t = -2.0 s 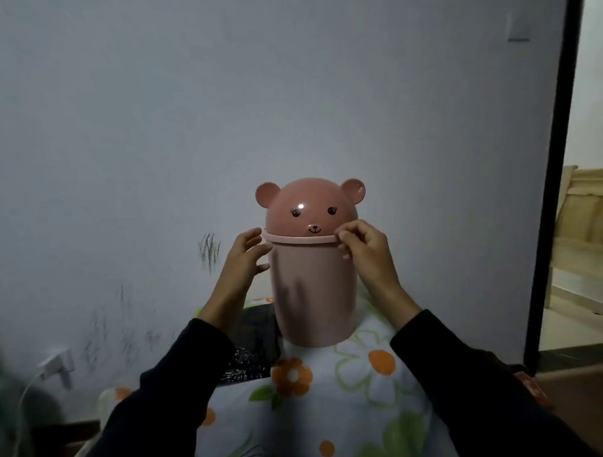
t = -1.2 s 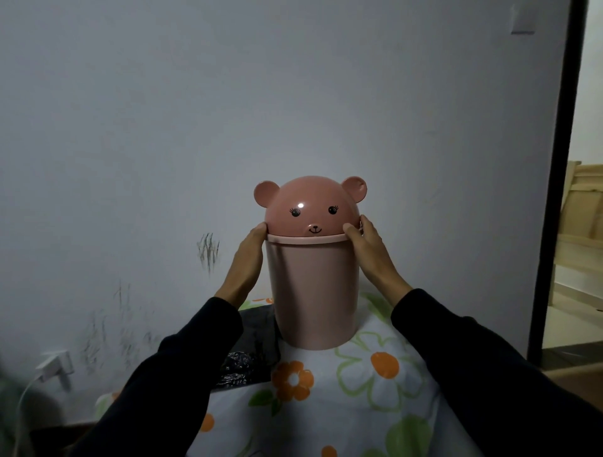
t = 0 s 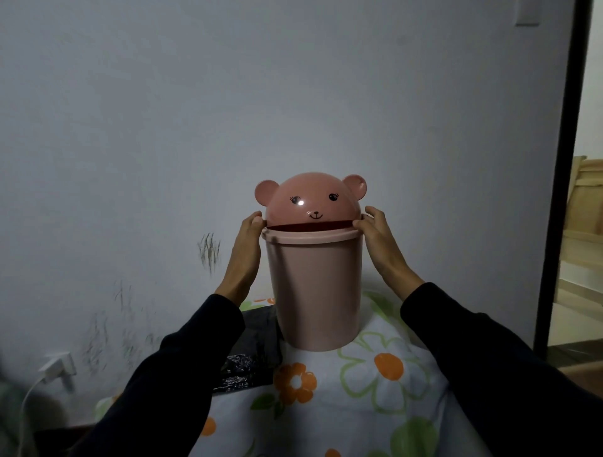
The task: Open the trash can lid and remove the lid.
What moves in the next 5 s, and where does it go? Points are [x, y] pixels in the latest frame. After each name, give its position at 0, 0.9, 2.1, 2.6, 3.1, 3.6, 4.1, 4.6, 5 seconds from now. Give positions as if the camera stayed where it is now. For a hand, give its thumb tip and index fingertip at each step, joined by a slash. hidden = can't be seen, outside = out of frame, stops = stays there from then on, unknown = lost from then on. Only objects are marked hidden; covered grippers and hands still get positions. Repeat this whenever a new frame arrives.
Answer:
left hand: [260, 217]/[264, 211] [277, 209]/[261, 200] [310, 257]/[303, 245] [314, 259]/[303, 243] [314, 260]/[304, 244] [315, 257]/[302, 238] [300, 239]/[296, 235] [301, 243]/[298, 239] [293, 243]/[273, 218]
right hand: [357, 219]/[366, 207] [342, 217]/[356, 200] [307, 245]/[323, 244] [307, 242]/[323, 244] [306, 236]/[315, 243] [306, 233]/[317, 238] [307, 233]/[316, 237] [333, 235]/[349, 231] [331, 240]/[347, 234]

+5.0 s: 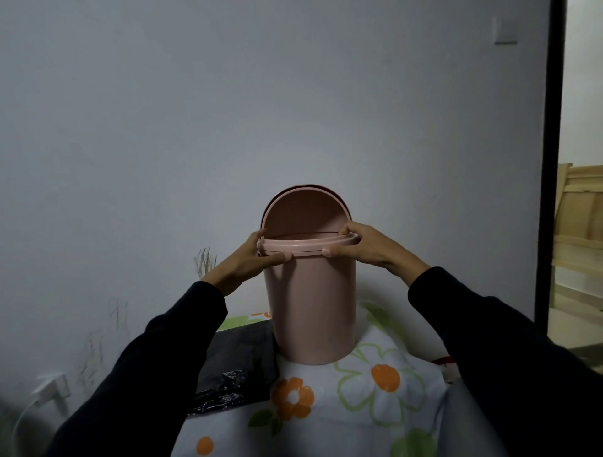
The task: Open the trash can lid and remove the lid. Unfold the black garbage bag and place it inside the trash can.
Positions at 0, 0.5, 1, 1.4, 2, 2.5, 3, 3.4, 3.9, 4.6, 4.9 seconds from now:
pink bear-shaped trash can lid: [306, 218] [306, 216] [295, 209] [260, 214] [212, 230] [189, 249] [198, 282] [202, 300] [206, 315] [214, 323] [211, 321]
left hand: [288, 256]/[268, 232] [288, 251]/[279, 237] [276, 245]/[268, 228] [223, 239]/[230, 240] [174, 259]/[167, 259] [144, 271]/[138, 271] [155, 300]/[162, 316] [158, 320]/[161, 335] [161, 333]/[167, 347] [170, 338]/[176, 348] [157, 367]/[160, 369]
right hand: [325, 253]/[340, 246] [327, 250]/[340, 246] [315, 245]/[331, 240] [280, 255]/[298, 244] [233, 280]/[254, 259] [210, 297]/[234, 277] [220, 325]/[236, 307] [227, 341]/[238, 327] [233, 352]/[234, 345] [208, 369]/[206, 359] [207, 366]/[203, 356]

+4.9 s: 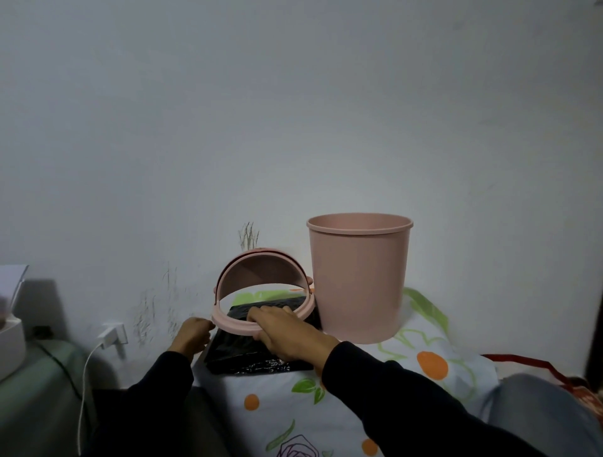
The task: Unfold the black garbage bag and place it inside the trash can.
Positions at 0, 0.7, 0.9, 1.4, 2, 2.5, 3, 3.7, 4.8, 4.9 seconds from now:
pink bear-shaped trash can lid: [263, 289] [265, 289] [266, 288] [267, 298] [269, 314] [268, 316] [274, 318] stops
black garbage bag: [254, 344] [254, 339] [237, 329] [181, 275] [191, 256] [223, 232] [267, 200] [345, 217] [352, 206] [353, 208]
left hand: [210, 326]/[212, 328] [234, 323]/[233, 323] [211, 315]/[215, 309] [187, 300]/[182, 266] [196, 276]/[194, 240] [220, 248]/[218, 213] [259, 207]/[262, 175] [321, 193]/[327, 188] [259, 212]/[260, 200] [248, 218]/[248, 211]
right hand: [257, 331]/[254, 321] [257, 328]/[255, 321] [258, 328]/[257, 322] [263, 337]/[259, 331] [265, 356]/[263, 347] [280, 337]/[273, 324] [305, 240]/[307, 210] [332, 192]/[319, 198] [409, 174]/[404, 177] [417, 180]/[413, 180]

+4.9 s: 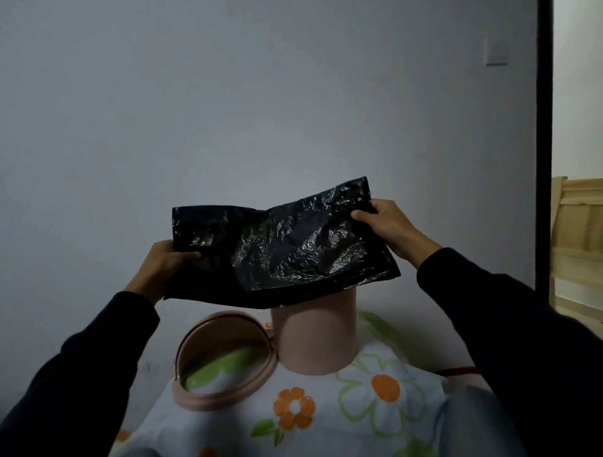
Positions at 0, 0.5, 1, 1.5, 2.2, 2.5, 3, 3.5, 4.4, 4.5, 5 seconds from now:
black garbage bag: [281, 250] [282, 258] [285, 264] [279, 249] [288, 241] [278, 238] [277, 235] [292, 222] [294, 252] [296, 260] [291, 273]
left hand: [198, 259]/[198, 252] [199, 256]/[203, 264] [216, 242]/[223, 248] [240, 274]/[253, 263] [270, 233]/[272, 224] [234, 228]/[239, 234] [201, 236]/[206, 240] [194, 251]/[199, 241] [184, 249]/[195, 240] [181, 250]/[194, 244] [178, 242]/[191, 237]
right hand: [354, 214]/[350, 214] [353, 224]/[365, 204] [282, 274]/[279, 239] [297, 240]/[297, 240] [296, 212]/[292, 220] [331, 203]/[325, 205] [363, 209]/[354, 204] [380, 207]/[370, 200] [378, 219]/[374, 213] [383, 217]/[376, 213] [393, 222]/[380, 219]

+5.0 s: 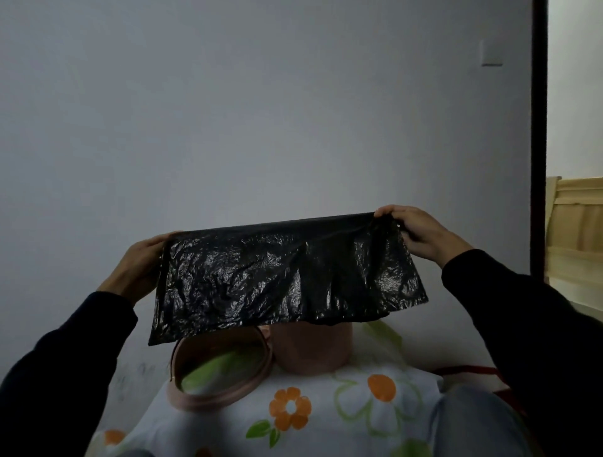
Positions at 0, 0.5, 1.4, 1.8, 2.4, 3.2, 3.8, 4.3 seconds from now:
black garbage bag: [287, 273] [289, 275] [282, 266] [281, 254] [283, 266] [274, 221] [266, 223] [240, 242]
left hand: [173, 242]/[187, 236] [181, 228]/[192, 236] [182, 240]/[189, 237] [193, 239]/[204, 250] [190, 274]/[197, 268] [171, 273]/[187, 233] [173, 240]/[179, 240] [159, 233]/[156, 236]
right hand: [389, 222]/[376, 219] [372, 233]/[361, 206] [373, 238]/[367, 229] [370, 228]/[362, 218] [374, 242]/[358, 229] [373, 231]/[357, 205] [356, 218]/[356, 220] [357, 235]/[348, 228]

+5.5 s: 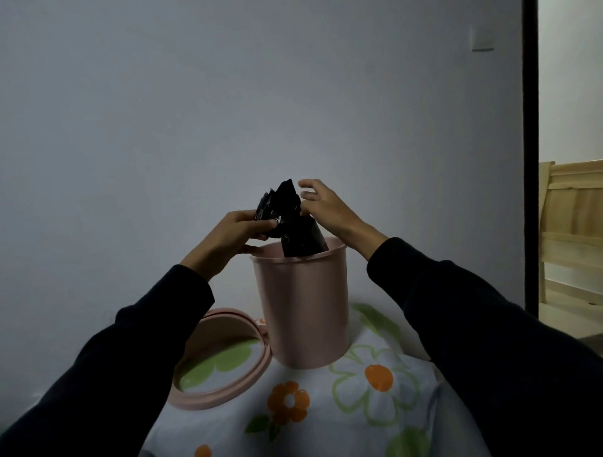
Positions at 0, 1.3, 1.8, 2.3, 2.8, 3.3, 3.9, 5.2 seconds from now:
black garbage bag: [291, 223] [285, 228] [306, 228] [299, 231] [305, 239] [307, 250] [303, 247] [294, 252]
left hand: [274, 221]/[279, 222] [273, 215]/[276, 207] [291, 223]/[293, 218] [283, 210]/[264, 195] [268, 226]/[288, 218] [275, 228]/[295, 210] [280, 228]/[298, 218] [266, 237]/[276, 235]
right hand: [301, 207]/[298, 186] [296, 180]/[292, 218] [285, 191]/[289, 211] [296, 214]/[306, 211] [303, 199]/[299, 186] [311, 202]/[315, 208] [295, 207]/[292, 209] [331, 225]/[320, 226]

